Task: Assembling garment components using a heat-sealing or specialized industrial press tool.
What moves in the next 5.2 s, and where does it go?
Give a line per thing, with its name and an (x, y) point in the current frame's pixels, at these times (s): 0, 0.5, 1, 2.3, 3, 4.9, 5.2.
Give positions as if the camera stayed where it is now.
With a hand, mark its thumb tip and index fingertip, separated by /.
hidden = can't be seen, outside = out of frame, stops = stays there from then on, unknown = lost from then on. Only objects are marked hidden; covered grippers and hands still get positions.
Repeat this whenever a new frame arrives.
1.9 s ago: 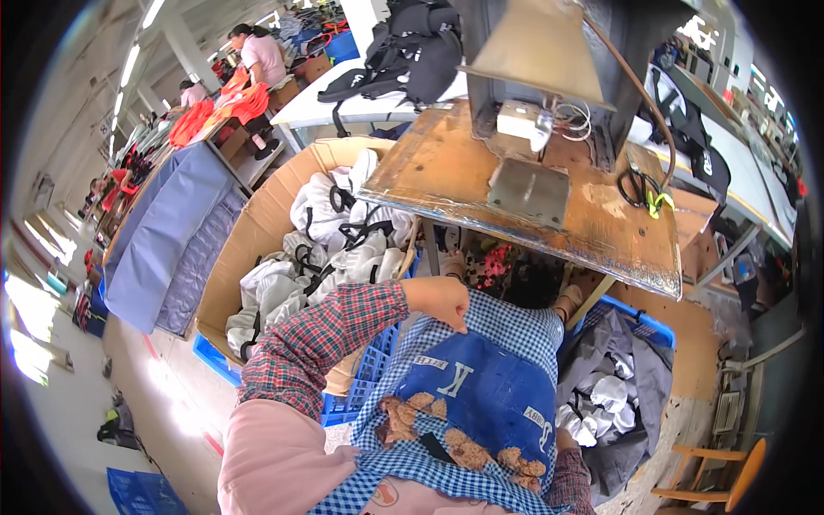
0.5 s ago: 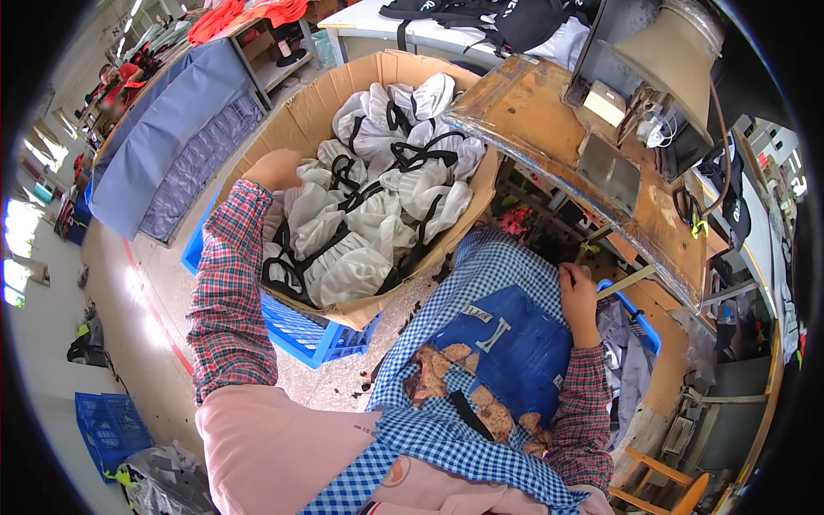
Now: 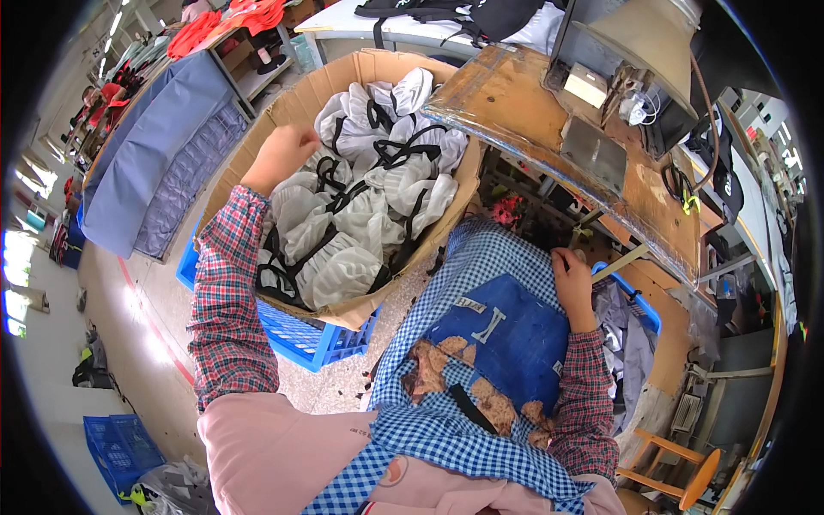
white mesh piece with black straps: hidden (339, 111) (332, 131) (529, 279) (513, 290) (557, 126) (556, 126)
white mesh piece with black straps: (299, 206) (331, 180) (402, 194) (494, 220) stops
left hand: (316, 152)/(309, 146) (333, 132)/(325, 110) (360, 116)/(340, 97) (530, 315)/(548, 258) (534, 288)/(538, 270) (591, 117)/(584, 120) (588, 115)/(589, 120)
right hand: (557, 255)/(556, 253) (558, 255)/(557, 252) (555, 257)/(554, 253) (543, 287)/(539, 276) (563, 284)/(567, 260) (625, 131)/(621, 129) (628, 132)/(622, 130)

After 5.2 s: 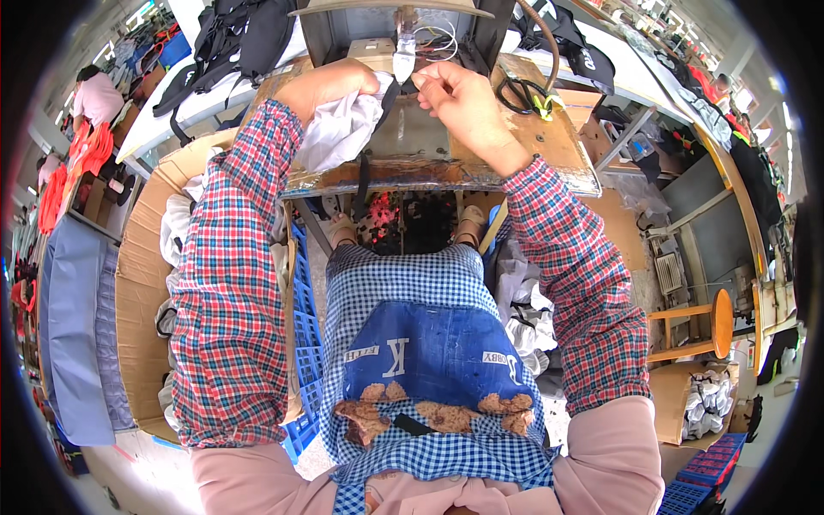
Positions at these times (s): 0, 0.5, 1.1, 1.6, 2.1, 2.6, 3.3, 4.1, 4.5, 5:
white mesh piece with black straps: (342, 129) (341, 131) (352, 207) (386, 235) (361, 263) (356, 169) (374, 146) (377, 144) (379, 144) (367, 142)
left hand: (373, 93)/(380, 95) (367, 94)/(385, 84) (376, 168)/(396, 155) (390, 220)/(398, 171) (384, 207)/(378, 214) (377, 125)/(379, 121) (379, 95)/(385, 94) (379, 93)/(386, 92) (380, 92)/(387, 92) (367, 95)/(376, 92)
right hand: (421, 83)/(417, 83) (418, 76)/(413, 81) (407, 141)/(391, 151) (393, 191)/(389, 199) (406, 182)/(406, 198) (405, 114)/(403, 125) (414, 79)/(403, 90) (417, 79)/(407, 88) (421, 75)/(411, 86) (437, 63)/(424, 78)

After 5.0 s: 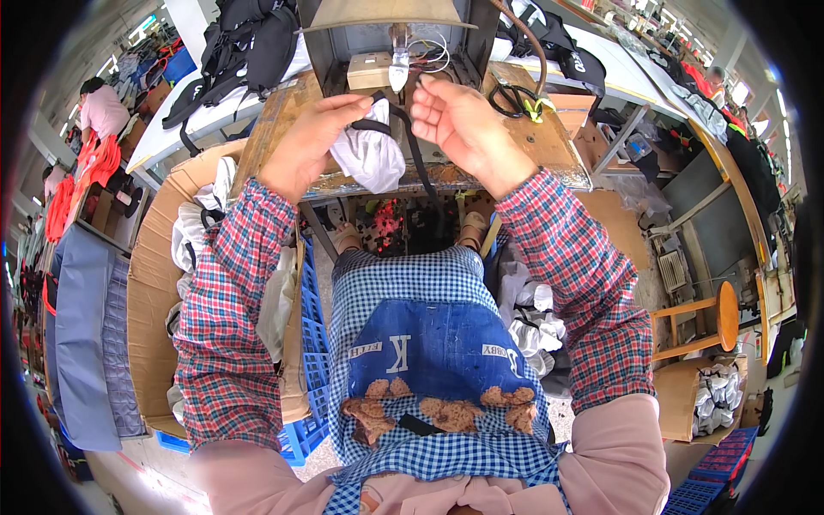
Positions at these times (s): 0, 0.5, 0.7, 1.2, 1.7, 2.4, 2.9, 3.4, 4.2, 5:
white mesh piece with black straps: (369, 151) (358, 178) (356, 171) (363, 152) (359, 155) (576, 321) (554, 296) (554, 296) hidden hidden
large gray fabric sack: (533, 312) (533, 312) (533, 312) (533, 312) (533, 312) (533, 312) (533, 312) (577, 298) (599, 288) (560, 312)
left hand: (367, 105)/(375, 103) (375, 131)/(380, 130) (374, 121)/(376, 124) (379, 101)/(383, 106) (371, 105)/(378, 104) (397, 300)/(407, 276) (376, 305)/(382, 286) (328, 278)/(335, 263) (329, 280)/(335, 269) (322, 282)/(323, 272)
right hand: (428, 74)/(417, 88) (400, 146)/(401, 144) (402, 129)/(397, 130) (411, 100)/(404, 106) (417, 101)/(408, 102) (589, 316)/(599, 306) (549, 349)/(552, 349) (489, 332)/(506, 327) (475, 305)/(472, 298) (552, 401)/(557, 397)

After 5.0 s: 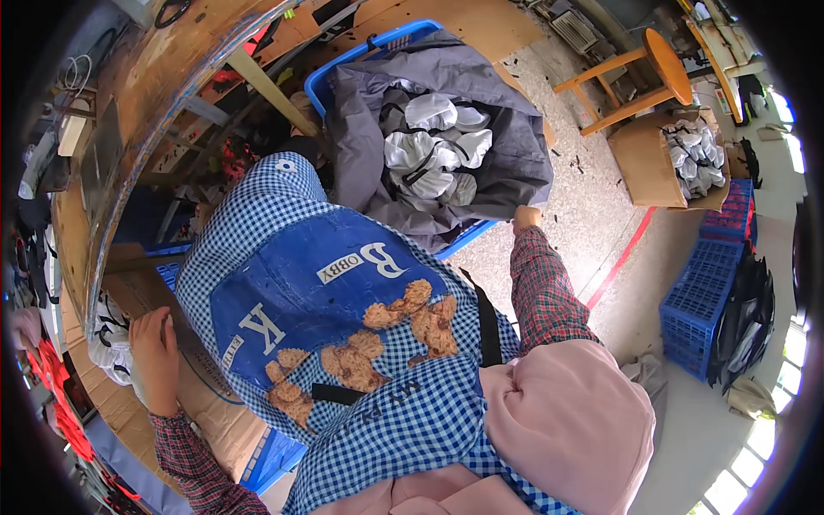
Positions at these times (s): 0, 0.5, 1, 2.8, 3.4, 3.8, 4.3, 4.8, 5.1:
large gray fabric sack: (438, 139) (445, 152) (447, 156) (440, 129) (444, 111) (437, 133) (448, 149) (417, 131) (417, 131)
right hand: (514, 221)/(517, 214) (560, 179)/(560, 176) (570, 284)/(565, 287) (483, 78)/(480, 80) (407, 99)/(404, 81) (450, 200)/(445, 201) (552, 167)/(556, 160) (425, 144)/(420, 122) (440, 193)/(436, 176)

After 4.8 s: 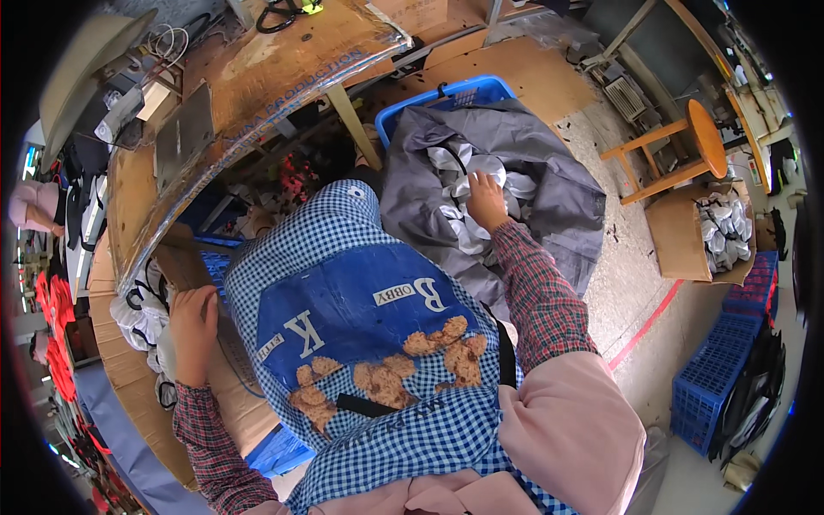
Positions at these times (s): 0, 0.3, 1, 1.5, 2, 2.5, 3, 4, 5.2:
left hand: (212, 297)/(212, 291) (212, 301)/(212, 293) outside unknown
right hand: (475, 197)/(473, 176) (479, 245)/(478, 229) (418, 179)/(409, 177) (268, 208)/(264, 208) (262, 200)/(264, 196) (280, 193)/(281, 188) stops

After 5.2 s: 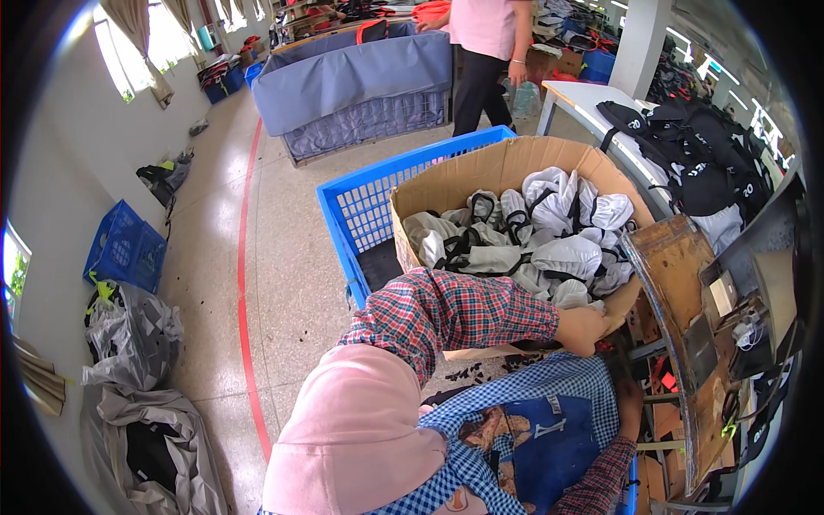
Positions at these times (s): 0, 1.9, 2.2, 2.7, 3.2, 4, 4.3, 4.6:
left hand: (587, 346)/(598, 330) (586, 346)/(598, 327) (586, 345)/(597, 326) (587, 346)/(597, 327) (612, 355)/(632, 337) (624, 386)/(618, 380) (626, 371)/(623, 361) (622, 400)/(626, 388)
right hand: (622, 386)/(622, 383) (624, 385)/(623, 383) (623, 385)/(623, 382) (625, 385)/(624, 382) (621, 376)/(621, 372) (619, 329)/(624, 318) (622, 332)/(621, 323) (623, 333)/(619, 325)

